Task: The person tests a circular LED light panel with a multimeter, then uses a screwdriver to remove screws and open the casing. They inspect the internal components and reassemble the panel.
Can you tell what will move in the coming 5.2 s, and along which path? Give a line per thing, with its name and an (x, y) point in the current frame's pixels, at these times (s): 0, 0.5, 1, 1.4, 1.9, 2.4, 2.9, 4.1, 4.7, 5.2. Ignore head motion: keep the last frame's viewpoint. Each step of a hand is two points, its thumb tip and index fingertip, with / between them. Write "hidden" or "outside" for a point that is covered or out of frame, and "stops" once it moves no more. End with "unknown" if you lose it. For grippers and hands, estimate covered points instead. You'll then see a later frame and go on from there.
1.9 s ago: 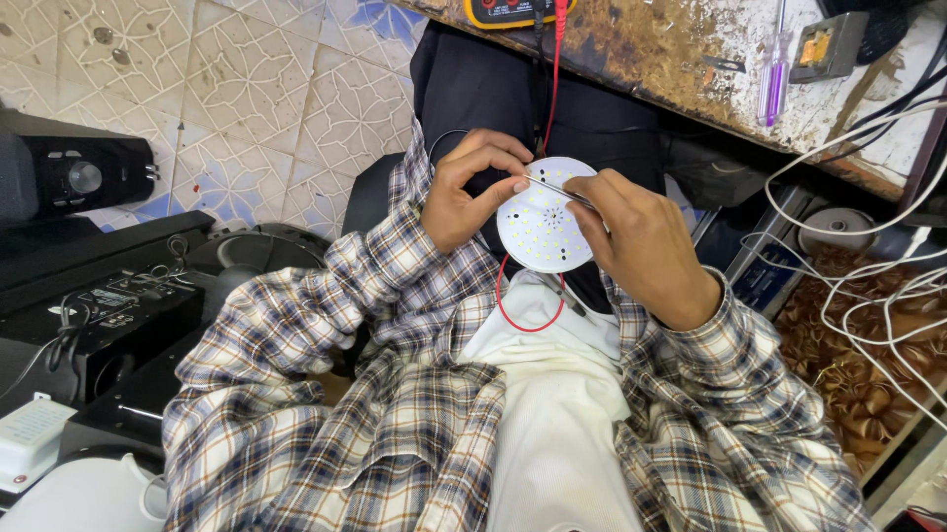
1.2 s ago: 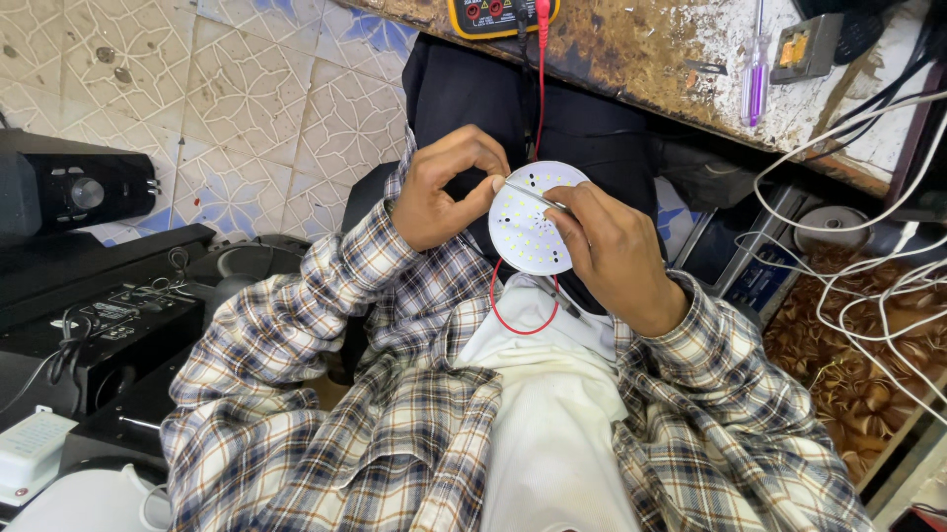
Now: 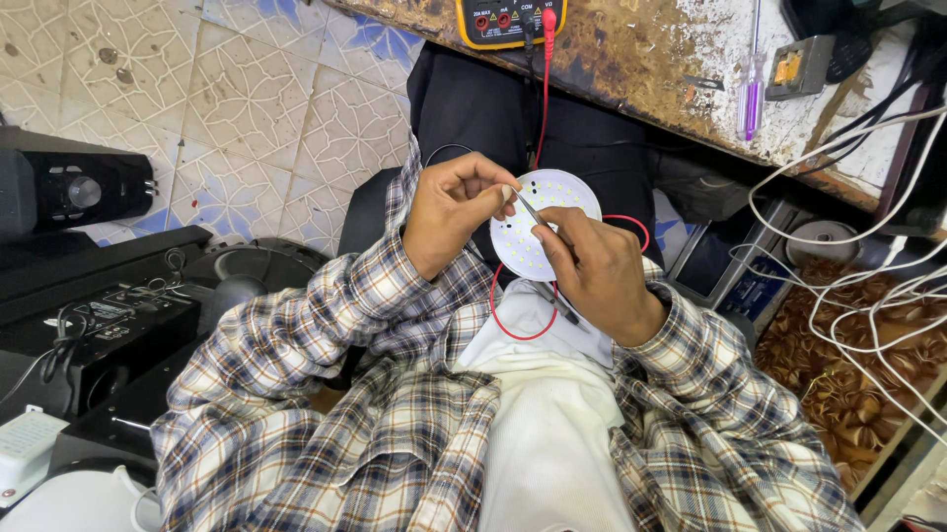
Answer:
metal tweezers: (540, 219) (534, 214) (534, 218) (561, 201) (567, 199) (575, 199) (572, 191) (594, 198) (605, 203) (620, 223)
left hand: (509, 192)/(519, 183) (496, 182)/(505, 174) (422, 101)/(432, 125) (429, 106)/(427, 88) (510, 181)/(528, 169) (516, 190)/(535, 173) (521, 194)/(539, 171) (516, 183)/(538, 169) (527, 185)/(528, 177) (531, 186)/(514, 189)
right hand: (541, 226)/(540, 217) (536, 228)/(538, 216) (544, 243)/(545, 231) (565, 213)/(567, 200) (584, 206)/(569, 192) (588, 212)/(575, 197) (567, 197)/(580, 192) (605, 209)/(607, 203) (615, 225)/(621, 210) (622, 230)/(635, 227)

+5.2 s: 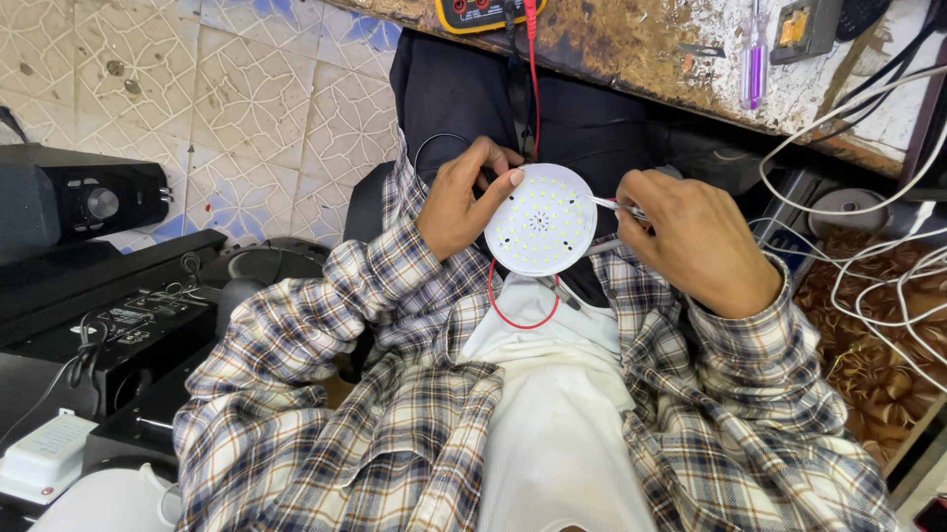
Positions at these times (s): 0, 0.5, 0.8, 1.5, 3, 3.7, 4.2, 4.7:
metal tweezers: (617, 207) (614, 212) (601, 200) (579, 195) (571, 194) (577, 196) (568, 189) (571, 190)
left hand: (521, 174)/(506, 178) (525, 173)/(502, 181) (529, 180)/(537, 155) (526, 176)/(544, 156) (511, 171)/(537, 160) (553, 186)/(562, 177) (553, 170)/(554, 165) (505, 135)/(518, 107)
right hand: (619, 214)/(633, 210) (624, 217)/(637, 222) (601, 209)/(609, 210) (592, 208)/(598, 206) (577, 200)/(583, 195) (576, 203)/(581, 197) (576, 204)/(582, 197) (584, 211)/(579, 197)

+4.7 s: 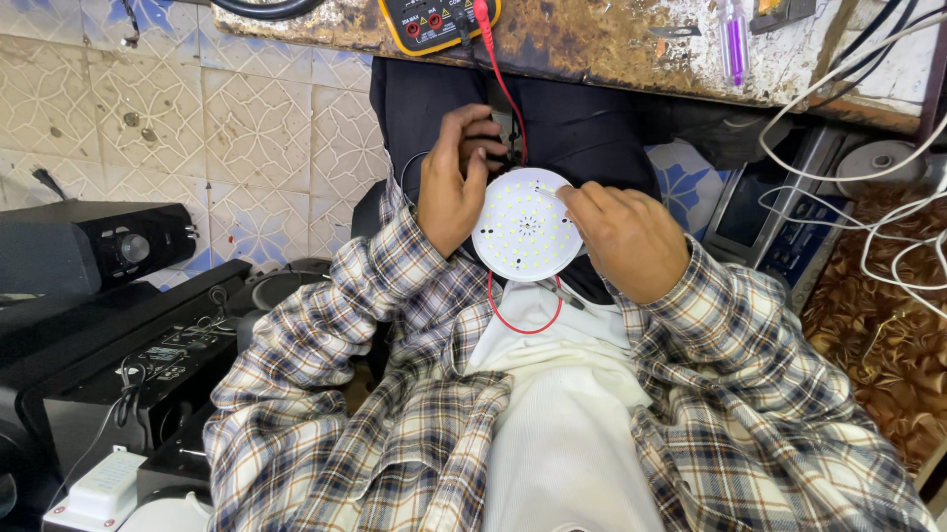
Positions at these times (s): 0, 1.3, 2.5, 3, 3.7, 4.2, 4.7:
metal tweezers: (553, 192) (625, 187) (568, 176) (565, 172) (561, 167) (562, 167) hidden
left hand: (479, 146)/(487, 117) (509, 160)/(535, 149) (500, 157)/(523, 151) (505, 165)/(525, 149) (505, 174)/(531, 161) stops
right hand: (569, 212)/(563, 199) (623, 193)/(630, 184) (579, 175)/(572, 170) (560, 180)/(558, 189) (582, 165)/(577, 164) (581, 162)/(575, 159) (562, 171)/(558, 179)

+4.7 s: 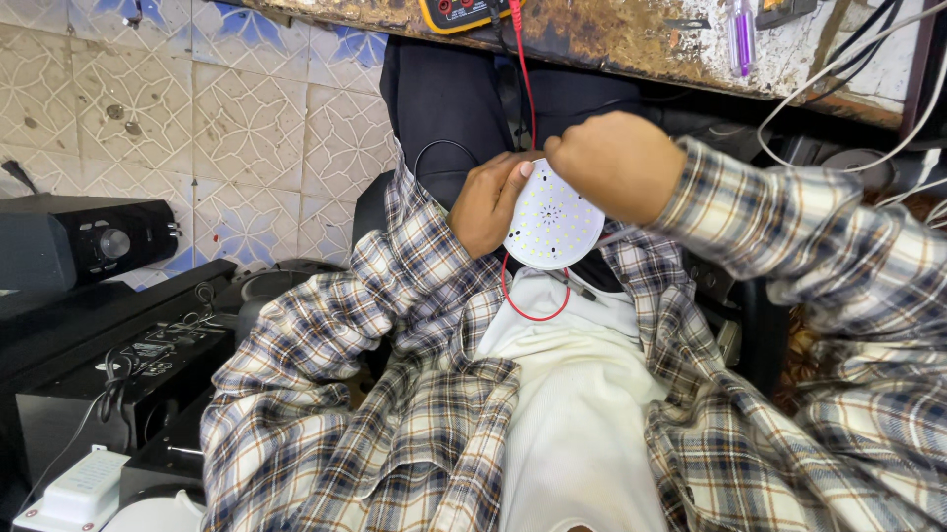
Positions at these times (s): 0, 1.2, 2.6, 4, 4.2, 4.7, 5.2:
round white LED light panel: (552, 214) (556, 223) (564, 233) stops
left hand: (526, 160)/(551, 149) (533, 174)/(560, 164) (566, 204)/(567, 183) (544, 184)/(556, 169) (540, 182)/(553, 168) (549, 184)/(551, 180) (551, 182)/(554, 180)
right hand: (578, 157)/(573, 165) (593, 163)/(595, 168) (606, 177)/(600, 183) (642, 229)/(623, 215) (629, 222)/(615, 209) unknown

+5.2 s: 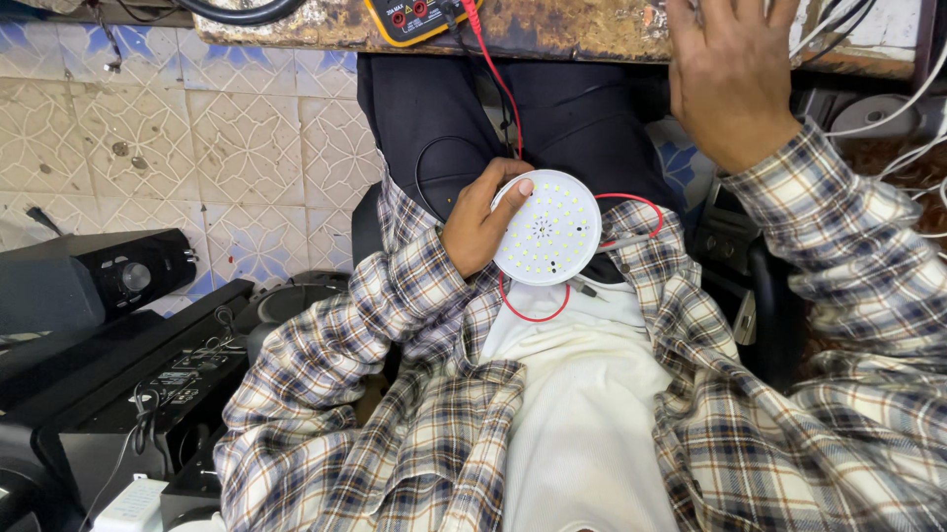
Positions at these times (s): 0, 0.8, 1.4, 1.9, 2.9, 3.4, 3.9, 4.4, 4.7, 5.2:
left hand: (525, 182)/(532, 178) (519, 178)/(531, 168) (512, 174)/(528, 167) (506, 175)/(532, 169) (512, 183)/(537, 165) (509, 177)/(537, 164) (497, 178)/(520, 168) (501, 186)/(519, 175) stops
right hand: (682, 46)/outside (594, 173)/(582, 168) (580, 182)/(579, 185) (579, 172)/(575, 170) (598, 171)/(587, 176) (595, 171)/(587, 174) (582, 185)/(576, 179) (587, 177)/(579, 179) (592, 167)/(586, 174) (600, 163)/(589, 171)

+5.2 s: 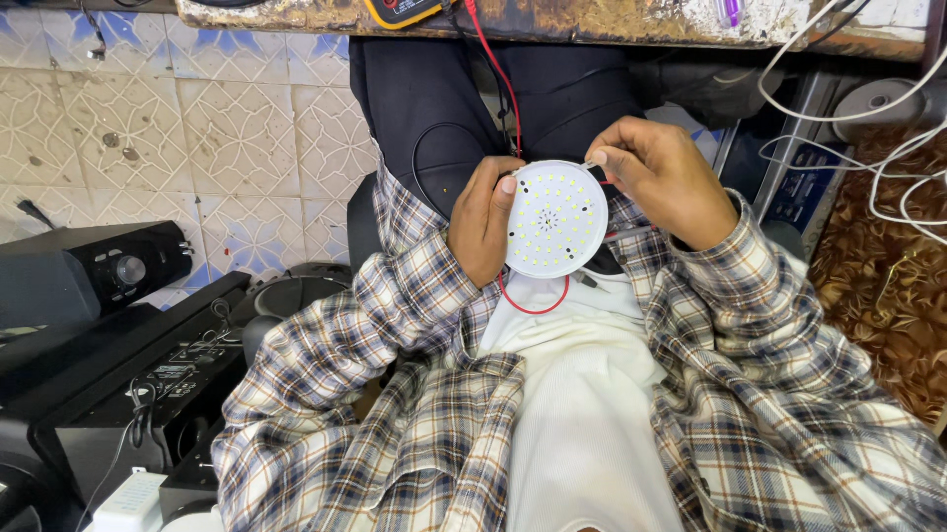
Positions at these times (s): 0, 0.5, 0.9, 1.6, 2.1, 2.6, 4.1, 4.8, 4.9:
round white LED light panel: (552, 219) (550, 217) (551, 220) (553, 223) (551, 223) (549, 225) (537, 225) stops
small flat metal blade: (589, 164) (588, 166) (587, 167) (594, 161) (599, 157) (597, 157) (594, 227) (595, 229) (591, 237)
left hand: (505, 176)/(526, 162) (509, 180)/(521, 164) (509, 182)/(524, 166) (514, 184)/(528, 166) (508, 184)/(527, 157) (528, 184)/(511, 189) (512, 179)/(506, 204) stops
right hand: (602, 149)/(592, 158) (580, 158)/(578, 165) (588, 155)/(581, 161) (586, 165)/(582, 167) (587, 169)/(593, 182) (586, 171)/(588, 180) (601, 219)/(601, 230) (600, 227)/(618, 243) (595, 232)/(617, 249)

